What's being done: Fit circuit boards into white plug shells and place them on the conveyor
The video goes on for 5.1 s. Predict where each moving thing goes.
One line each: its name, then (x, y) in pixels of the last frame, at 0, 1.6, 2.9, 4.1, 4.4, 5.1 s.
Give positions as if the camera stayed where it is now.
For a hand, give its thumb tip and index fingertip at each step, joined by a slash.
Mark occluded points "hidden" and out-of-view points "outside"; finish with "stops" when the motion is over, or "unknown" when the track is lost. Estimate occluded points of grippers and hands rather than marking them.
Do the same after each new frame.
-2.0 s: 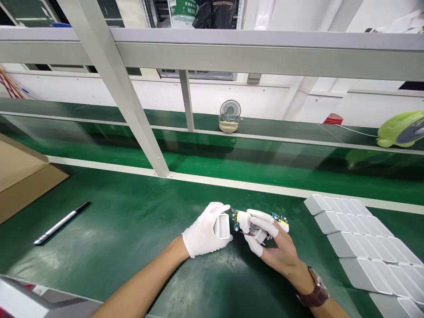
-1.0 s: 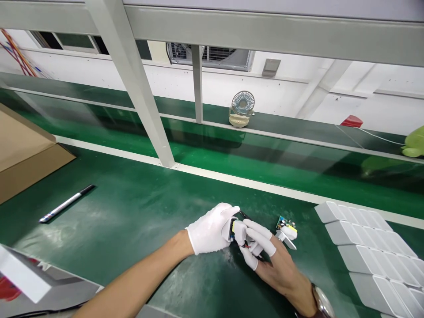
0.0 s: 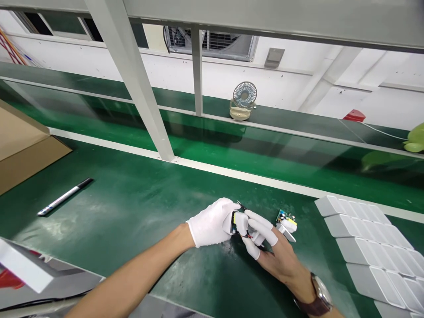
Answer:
white plug shell: hidden (227, 217) (237, 216) (238, 223) (236, 222) (233, 218)
circuit board with plug cap: (240, 223) (217, 225) (232, 226) hidden hidden (243, 203)
right hand: (251, 239)/(250, 223) (253, 224)/(249, 210) (248, 232)/(243, 221) (246, 219)/(236, 216) (245, 219)/(232, 219) (241, 226)/(237, 211)

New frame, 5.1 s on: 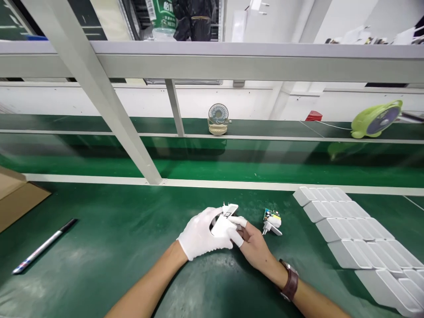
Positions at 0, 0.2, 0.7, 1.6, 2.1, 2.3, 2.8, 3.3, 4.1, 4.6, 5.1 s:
white plug shell: (223, 226) (220, 223) (200, 211) (199, 218) (203, 221) (206, 220) (207, 220) (206, 220) (208, 221) (209, 224) (209, 224)
circuit board with plug cap: (229, 210) (222, 212) (201, 199) (200, 205) (205, 208) stops
black tweezers: (235, 216) (235, 216) (235, 219) (238, 217) (232, 228) (233, 231) (233, 233) (239, 224) (233, 234) (233, 235) (228, 233)
left hand: (229, 243)/(228, 213) (231, 234)/(226, 217) (197, 196)/(209, 204) (196, 202)/(209, 208) (200, 204)/(209, 214) (202, 204)/(212, 215) (205, 204)/(215, 214) (203, 203)/(214, 214) (206, 205)/(216, 216) (209, 208)/(216, 220) (209, 212)/(214, 223)
right hand: (230, 232)/(225, 219) (237, 230)/(227, 218) (245, 228)/(240, 234) (236, 225)/(236, 211) (224, 235)/(222, 226) (224, 240)/(222, 228) (224, 240)/(222, 230) (230, 228)/(230, 218) (224, 243)/(220, 227) (223, 243)/(217, 230) (223, 239)/(214, 236)

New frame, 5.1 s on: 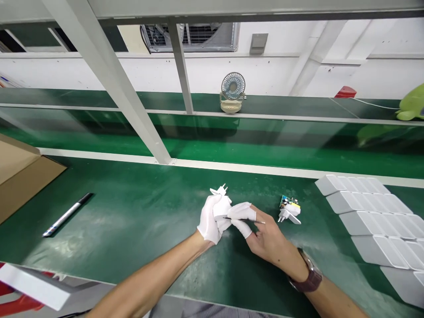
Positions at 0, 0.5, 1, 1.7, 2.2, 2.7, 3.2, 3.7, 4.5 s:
white plug shell: (221, 208) (219, 203) (214, 200) (220, 203) (222, 209) (226, 212) (219, 203) (212, 198) (209, 195)
black tweezers: (245, 220) (260, 217) (256, 216) (254, 219) (253, 223) (256, 235) (261, 219) (257, 214) (257, 213)
left hand: (221, 196)/(227, 207) (217, 187)/(229, 197) (210, 184)/(226, 194) (219, 186)/(230, 199) (222, 193)/(229, 201) (224, 200)/(230, 202) (213, 185)/(228, 194) (207, 183)/(224, 192) (204, 184)/(222, 191)
right hand: (238, 225)/(229, 222) (242, 223)/(241, 213) (242, 221)/(242, 209) (241, 223)/(239, 214) (241, 228)/(236, 219) (240, 235)/(231, 227) (244, 221)/(244, 214) (245, 220)/(244, 205) (247, 219)/(244, 203)

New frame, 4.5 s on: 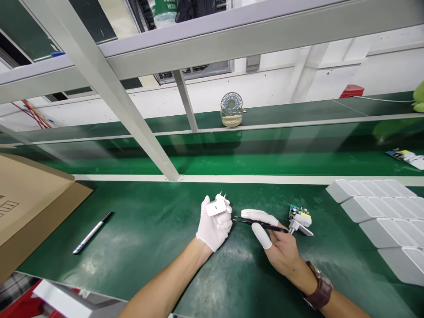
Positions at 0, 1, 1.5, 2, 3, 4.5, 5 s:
white plug shell: (216, 208) (221, 204) (231, 215) (238, 222) (264, 256) stops
circuit board with plug cap: (221, 198) (210, 192) (239, 207) (247, 213) (289, 268) (289, 268) (286, 262)
circuit board with plug cap: (300, 220) (300, 220) (296, 215) (293, 210) (302, 200) (307, 203) (307, 203)
circuit board with plug cap: (405, 157) (405, 157) (405, 157) (405, 157) (405, 157) (289, 185) (293, 190)
black tweezers: (262, 224) (255, 227) (252, 228) (252, 228) (203, 197) (178, 198) (176, 201)
left hand: (210, 197)/(227, 203) (217, 190)/(222, 191) (243, 222)/(232, 203) (258, 241)/(252, 223) (217, 214)/(215, 209) (177, 202)/(177, 199) (266, 290)/(270, 243)
right hand: (252, 230)/(248, 214) (242, 227)/(237, 214) (270, 211)/(267, 193) (285, 210)/(286, 195) (307, 203)/(304, 193) (308, 191)/(297, 184) (287, 269)/(289, 264)

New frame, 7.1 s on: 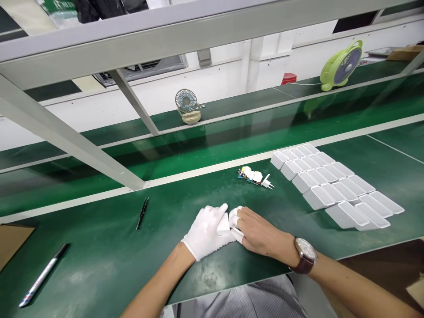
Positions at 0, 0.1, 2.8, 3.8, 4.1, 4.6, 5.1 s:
white plug shell: (223, 225) (224, 225) (214, 221) (214, 224) (215, 224) (208, 214) (209, 212)
circuit board with plug cap: (234, 226) (235, 226) (226, 222) hidden hidden (219, 207) (218, 212)
left hand: (233, 234)/(227, 210) (230, 232)/(229, 210) (223, 223)/(219, 219) (227, 231)/(203, 204) (228, 232)/(204, 205) (219, 220)/(206, 200) (144, 223)/(139, 220)
right hand: (241, 230)/(241, 235) (244, 230)/(244, 234) (227, 228)/(216, 217) (213, 226)/(208, 221) (213, 226)/(208, 220) (216, 214)/(211, 200) (213, 214)/(213, 209)

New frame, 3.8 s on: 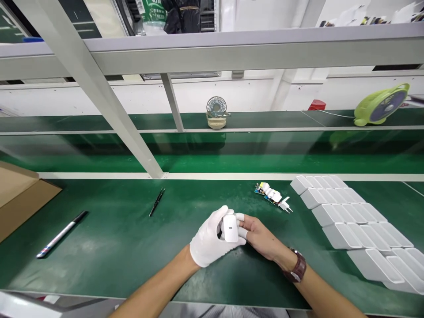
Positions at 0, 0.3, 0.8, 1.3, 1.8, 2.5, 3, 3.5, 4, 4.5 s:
white plug shell: (231, 229) (232, 229) (225, 217) (225, 216) (228, 212) (227, 203) (202, 203) (203, 214) (206, 216) (209, 215)
circuit board with plug cap: hidden hidden (237, 214) (235, 218) (242, 213) (227, 191) (192, 190) (195, 196) (201, 197) (200, 196)
black tweezers: (157, 202) (157, 202) (157, 202) (154, 206) (206, 231) (274, 186) (250, 200) (226, 219) stops
left hand: (241, 240)/(225, 207) (242, 241)/(226, 207) (234, 227)/(225, 204) (159, 210)/(154, 205) (209, 227)/(209, 232) (231, 201)/(229, 196) (199, 188)/(202, 194) (202, 196)/(201, 202) (207, 196)/(204, 203) (206, 195)/(206, 201)
right hand: (230, 231)/(225, 224) (230, 231)/(224, 224) (233, 220)/(229, 205) (229, 219)/(229, 214) (218, 245)/(211, 225) (275, 185)/(269, 178) (243, 203)/(239, 197) (219, 226)/(214, 215) (222, 226)/(217, 216) (224, 224)/(218, 215)

